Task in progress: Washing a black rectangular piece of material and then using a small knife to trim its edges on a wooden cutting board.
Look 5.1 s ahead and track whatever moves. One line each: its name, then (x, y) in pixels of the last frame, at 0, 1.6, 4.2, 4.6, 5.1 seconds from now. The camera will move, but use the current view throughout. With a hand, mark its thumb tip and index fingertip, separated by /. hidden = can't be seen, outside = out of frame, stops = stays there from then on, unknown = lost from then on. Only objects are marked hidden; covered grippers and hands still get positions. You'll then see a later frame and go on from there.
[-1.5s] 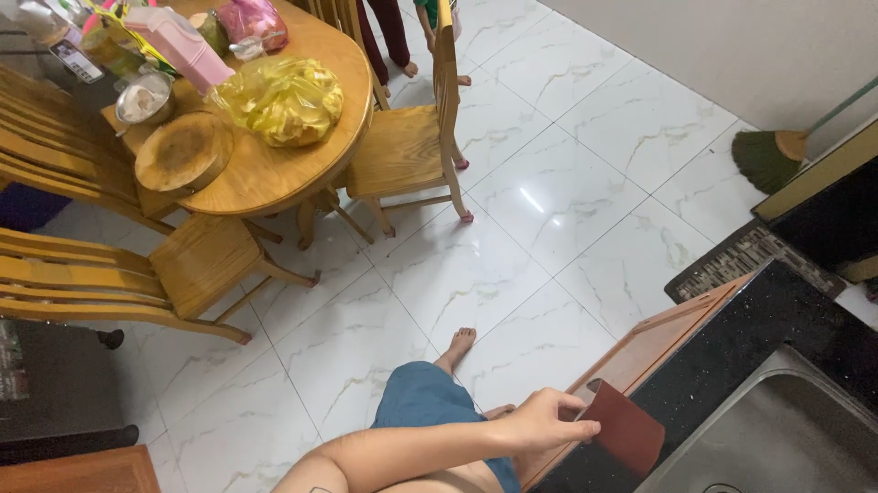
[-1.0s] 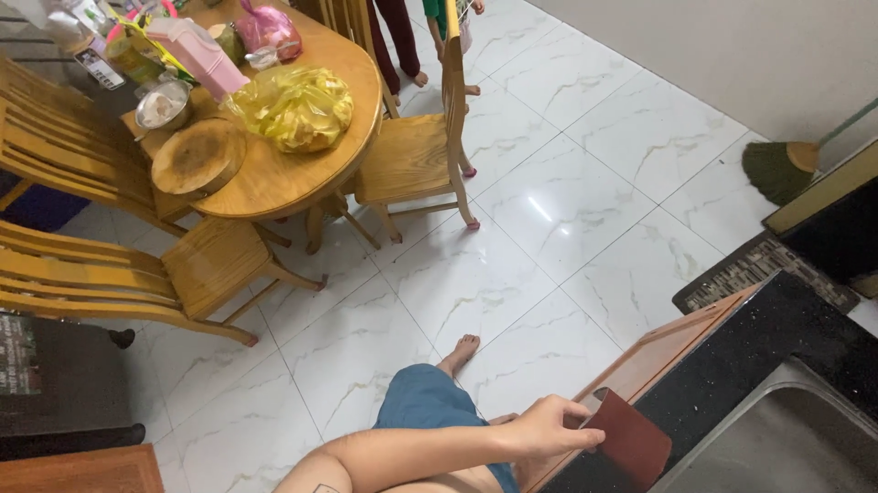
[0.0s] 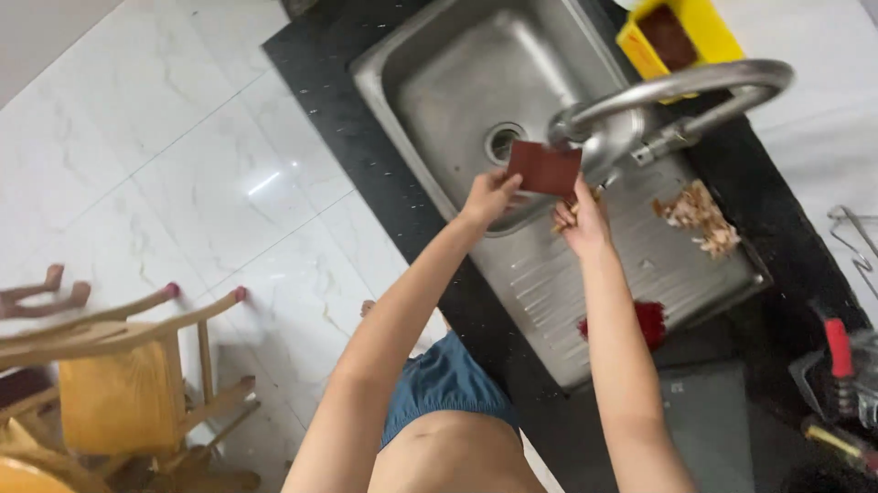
reddish-brown sandpaper piece: (545, 168) (475, 161) outside outside outside
small wooden-handled knife: (567, 216) (544, 174) outside outside outside
left hand: (526, 176)/(526, 176) (474, 154)/(470, 153) outside outside unknown
right hand: (578, 167)/(568, 184) (531, 166)/(529, 165) outside outside outside

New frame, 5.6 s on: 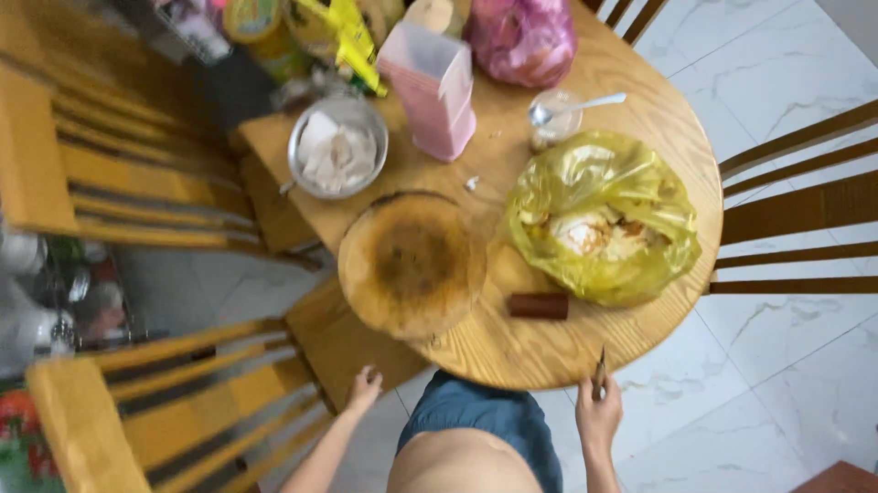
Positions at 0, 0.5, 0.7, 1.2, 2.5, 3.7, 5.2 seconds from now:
small wooden-handled knife: (599, 375) (538, 348) (498, 341) (402, 320) hidden hidden hidden
black rectangular sheet: (236, 90) (236, 90) (236, 90) (236, 90) (236, 90) (241, 98) (336, 245)
smartphone: (195, 30) (195, 30) (195, 30) (195, 30) (195, 30) (173, 54) (197, 106)
left hand: (377, 374)/(377, 368) (316, 265)/(330, 266) (331, 248)/(333, 249) (308, 221)/(313, 216) (189, 108)/(178, 98) (190, 42)/(194, 43) unknown
right hand: (586, 377)/(590, 379) (527, 350)/(538, 349) (492, 341)/(501, 338) (400, 323)/(406, 318) (367, 215)/(367, 204) (222, 135)/(231, 138) (338, 265)/(346, 260)

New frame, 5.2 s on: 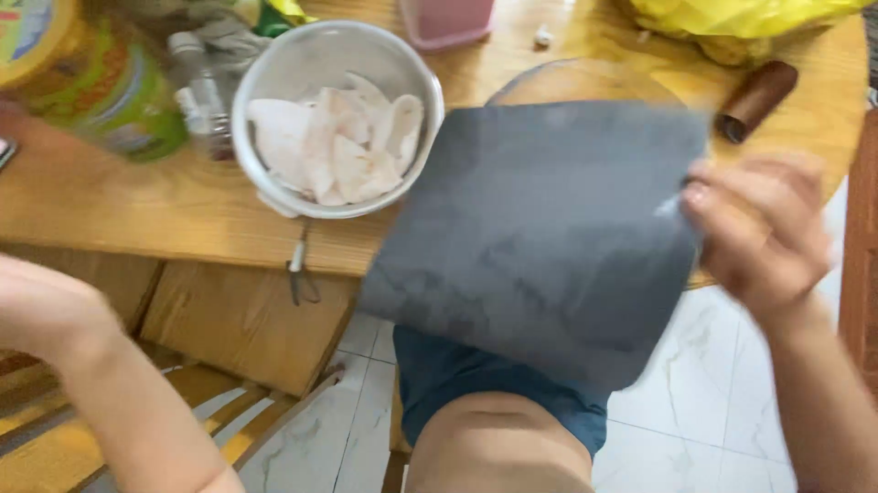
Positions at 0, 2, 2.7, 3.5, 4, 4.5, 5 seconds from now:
black rectangular sheet: (542, 233) hidden outside outside outside outside outside
right hand: (711, 207)/(689, 193) outside outside outside outside outside outside

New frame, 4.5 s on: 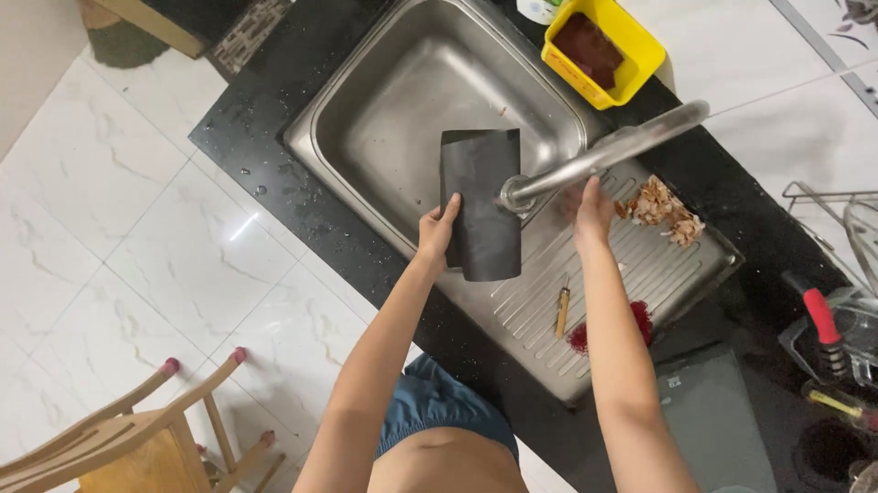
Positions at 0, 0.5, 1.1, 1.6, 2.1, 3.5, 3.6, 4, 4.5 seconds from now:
black rectangular sheet: (481, 203) (486, 191) (461, 169) (448, 144) (452, 132) (480, 187) (470, 193) (447, 191) (511, 199)
left hand: (462, 194)/(465, 205) (453, 187)/(457, 199) (455, 171)/(451, 188) (440, 180)/(435, 174) (440, 178)/(434, 179) (472, 201)/(467, 186) (460, 206)/(462, 192) (443, 193)/(441, 175) (499, 193)/(488, 173)
right hand: (597, 180)/(587, 186) (543, 161)/(555, 182) (472, 173)/(494, 156) (459, 149)/(470, 135) (463, 160)/(468, 147) (502, 219)/(514, 195) (506, 207)/(517, 180) (478, 185)/(493, 147) (537, 154)/(552, 141)

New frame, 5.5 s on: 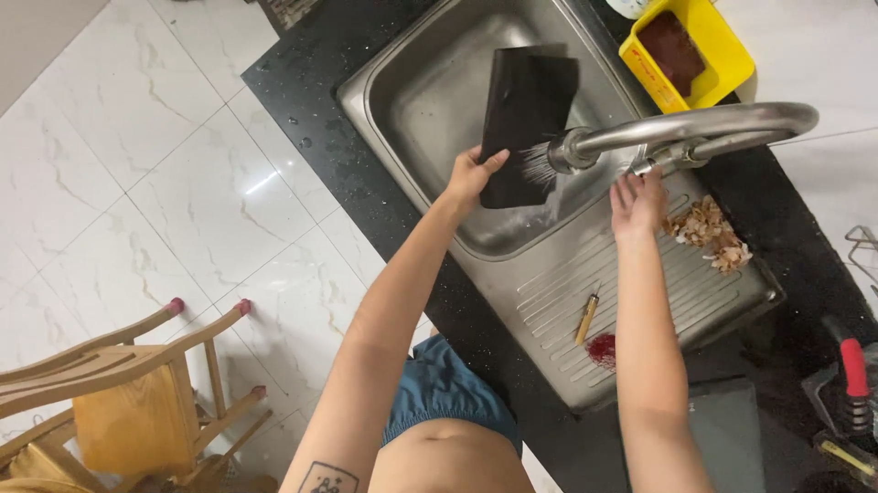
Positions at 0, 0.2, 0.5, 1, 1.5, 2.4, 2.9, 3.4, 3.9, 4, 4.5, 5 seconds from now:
small wooden-handled knife: (587, 315) (587, 315) (587, 315) (587, 315) (579, 330) outside outside outside outside outside outside outside
black rectangular sheet: (527, 126) (520, 117) (526, 143) (508, 153) (450, 136) outside outside outside outside outside outside outside
left hand: (515, 150)/(512, 147) (518, 152)/(514, 145) (524, 170)/(521, 160) (484, 192)/(485, 186) (437, 169)/(435, 161) outside outside outside outside outside outside outside
right hand: (665, 167)/(655, 175) (660, 170)/(656, 193) (657, 177)/(640, 172) (641, 202)/(630, 206) (576, 320)/(604, 327) (324, 422)/(325, 413) outside outside outside outside outside outside

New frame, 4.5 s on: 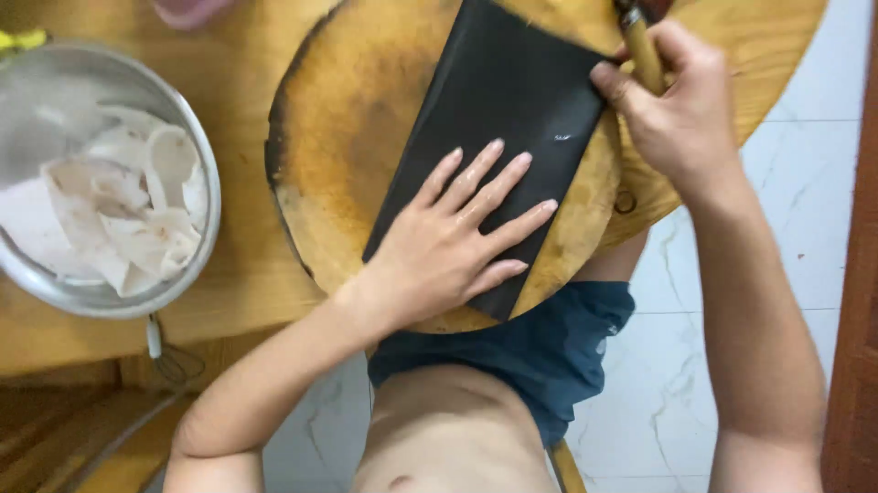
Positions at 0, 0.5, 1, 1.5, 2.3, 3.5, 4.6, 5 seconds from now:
small wooden-handled knife: (639, 41) (621, 288) (564, 294) (552, 304) (541, 312) (537, 312) (546, 306) (544, 308)
black rectangular sheet: (491, 153) (498, 132) (508, 141) (505, 156) stops
left hand: (525, 260)/(553, 195) (529, 278)/(558, 204) (518, 307)/(559, 212) (519, 317)/(559, 214) (511, 314)/(556, 214) stops
right hand: (600, 58)/(626, 58) (618, 293)/(620, 280) (568, 316)/(583, 299) (562, 330)/(570, 309) (544, 334)/(555, 325) (542, 337)/(551, 329) (557, 312)/(548, 318) (545, 315)/(543, 317)

